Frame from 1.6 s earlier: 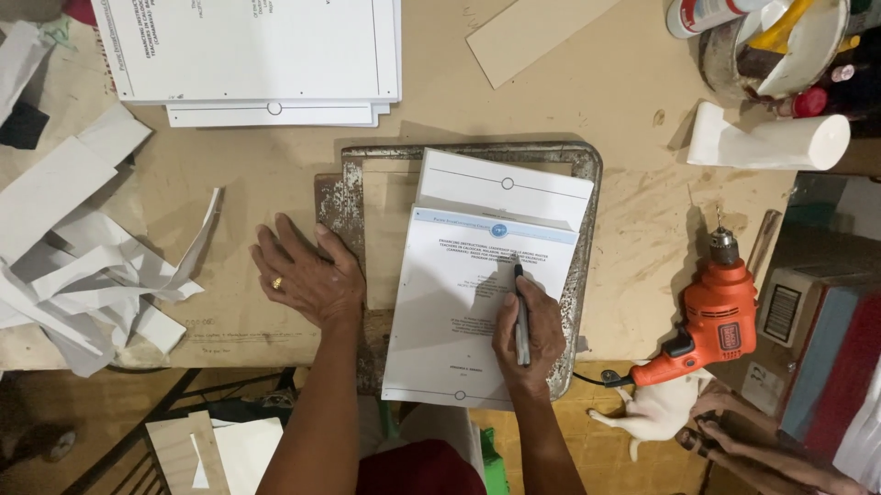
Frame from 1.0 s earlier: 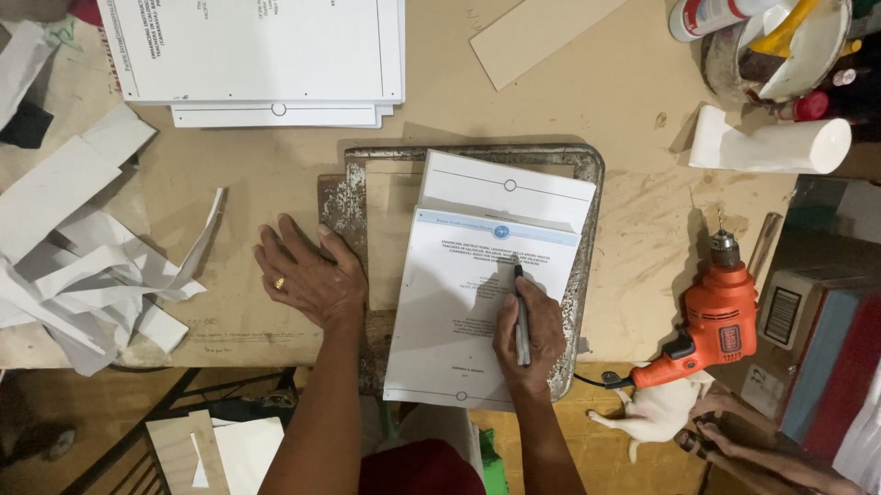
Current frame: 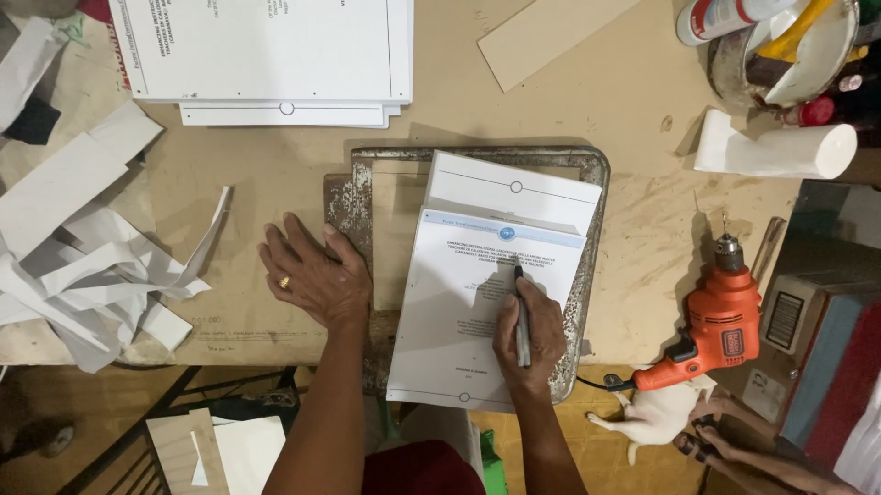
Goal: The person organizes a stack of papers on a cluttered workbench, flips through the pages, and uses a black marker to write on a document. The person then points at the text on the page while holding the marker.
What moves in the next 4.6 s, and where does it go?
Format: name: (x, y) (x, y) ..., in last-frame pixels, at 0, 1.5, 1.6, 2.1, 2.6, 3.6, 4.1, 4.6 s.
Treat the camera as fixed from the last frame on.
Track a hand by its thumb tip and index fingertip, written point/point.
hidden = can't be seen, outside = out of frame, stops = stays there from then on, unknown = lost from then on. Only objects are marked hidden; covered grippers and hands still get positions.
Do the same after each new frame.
right hand: (515, 297)/(517, 281) (509, 297)/(510, 281) (510, 297)/(511, 281) (509, 297)/(510, 281) (504, 298)/(505, 282) (501, 298)/(501, 282) stops

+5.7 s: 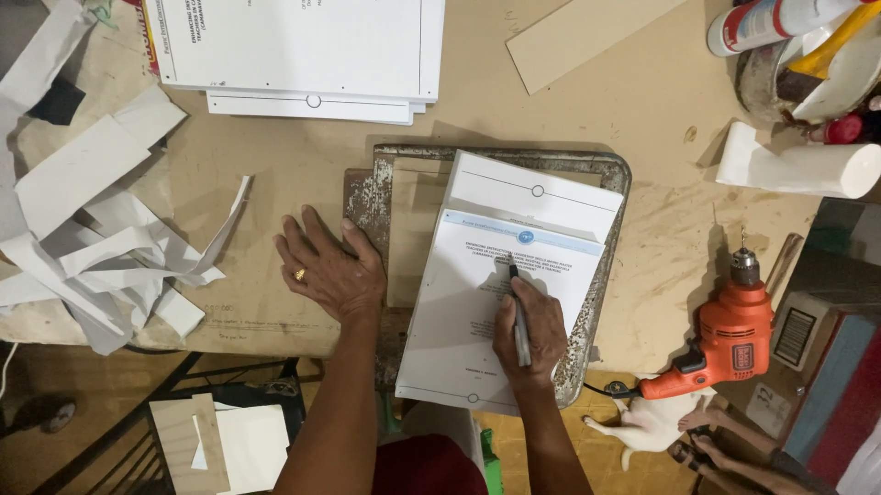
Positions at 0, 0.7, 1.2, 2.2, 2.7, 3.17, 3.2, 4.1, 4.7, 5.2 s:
right hand: (511, 297)/(512, 282) (507, 297)/(510, 282) (506, 297)/(509, 281) (502, 298)/(504, 281) (502, 297)/(503, 281) (501, 296)/(502, 280) (501, 296)/(502, 280) (497, 295)/(498, 280) stops

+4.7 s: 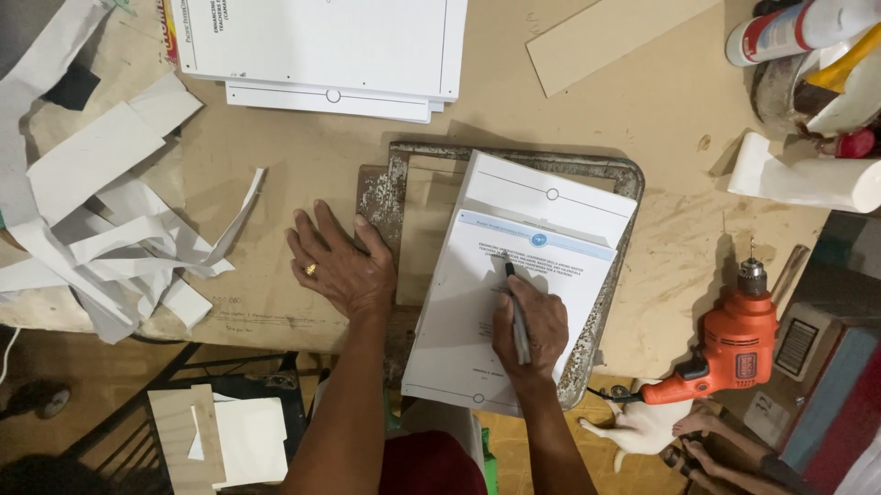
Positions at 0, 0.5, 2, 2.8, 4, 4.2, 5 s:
right hand: (508, 295)/(508, 281) (505, 296)/(505, 281) (500, 293)/(502, 277) (499, 294)/(497, 280) (494, 293)/(492, 280) stops

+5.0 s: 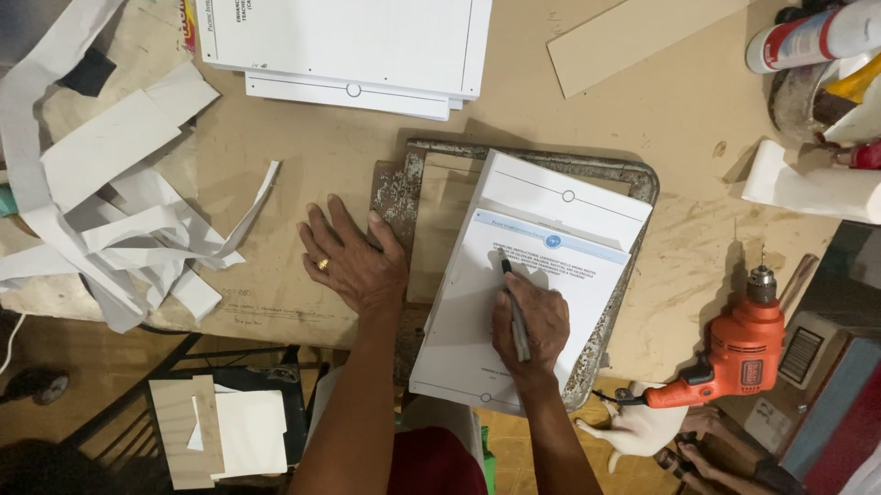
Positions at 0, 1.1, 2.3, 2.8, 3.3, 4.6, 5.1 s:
gray marker with black cap: (516, 313) (514, 312) (664, 292) (665, 286) stops
right hand: (503, 292)/(504, 278) (502, 292)/(500, 279) (656, 276)/(669, 263) stops

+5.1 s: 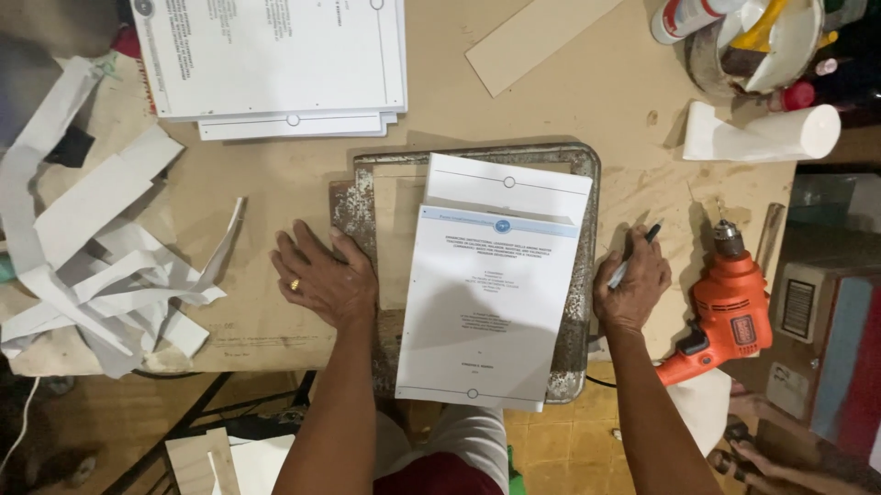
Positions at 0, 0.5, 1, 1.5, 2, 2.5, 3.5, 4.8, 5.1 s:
gray marker with black cap: (633, 257) (633, 257) (632, 258) (632, 257) (633, 257) (634, 258) (627, 277) (632, 257) (631, 259)
right hand: (614, 254)/(632, 234) (614, 254)/(632, 234) (613, 255)/(632, 234) (613, 255)/(631, 236) (614, 255)/(631, 235) (616, 254)/(634, 234) (585, 242)/(594, 209) (612, 256)/(630, 236) (613, 255)/(631, 235)

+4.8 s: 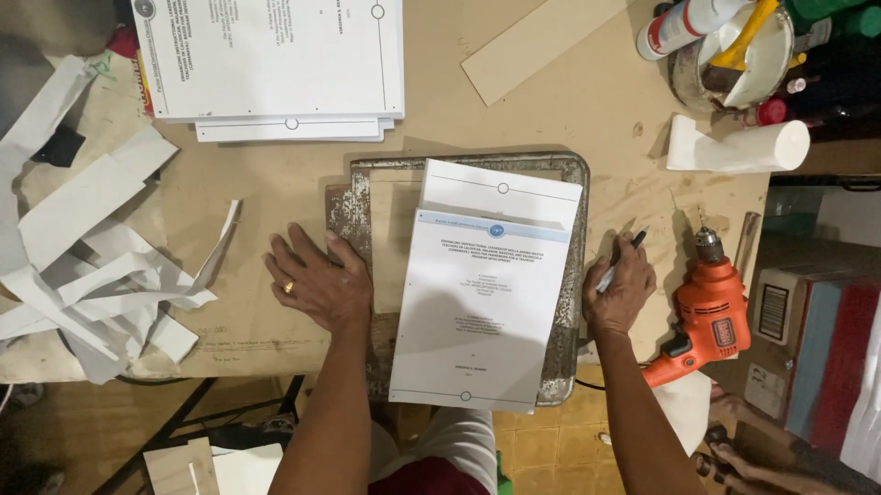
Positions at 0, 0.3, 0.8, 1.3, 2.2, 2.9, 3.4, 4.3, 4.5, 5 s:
gray marker with black cap: (621, 261) (620, 263) (620, 263) (619, 262) (619, 262) (625, 259) (476, 340) (467, 307) stops
right hand: (602, 260)/(619, 241) (603, 259)/(620, 240) (602, 260)/(619, 239) (602, 260)/(619, 240) (602, 259)/(618, 240) (613, 261)/(636, 238) (467, 329)/(471, 304) (458, 294)/(455, 270) stops

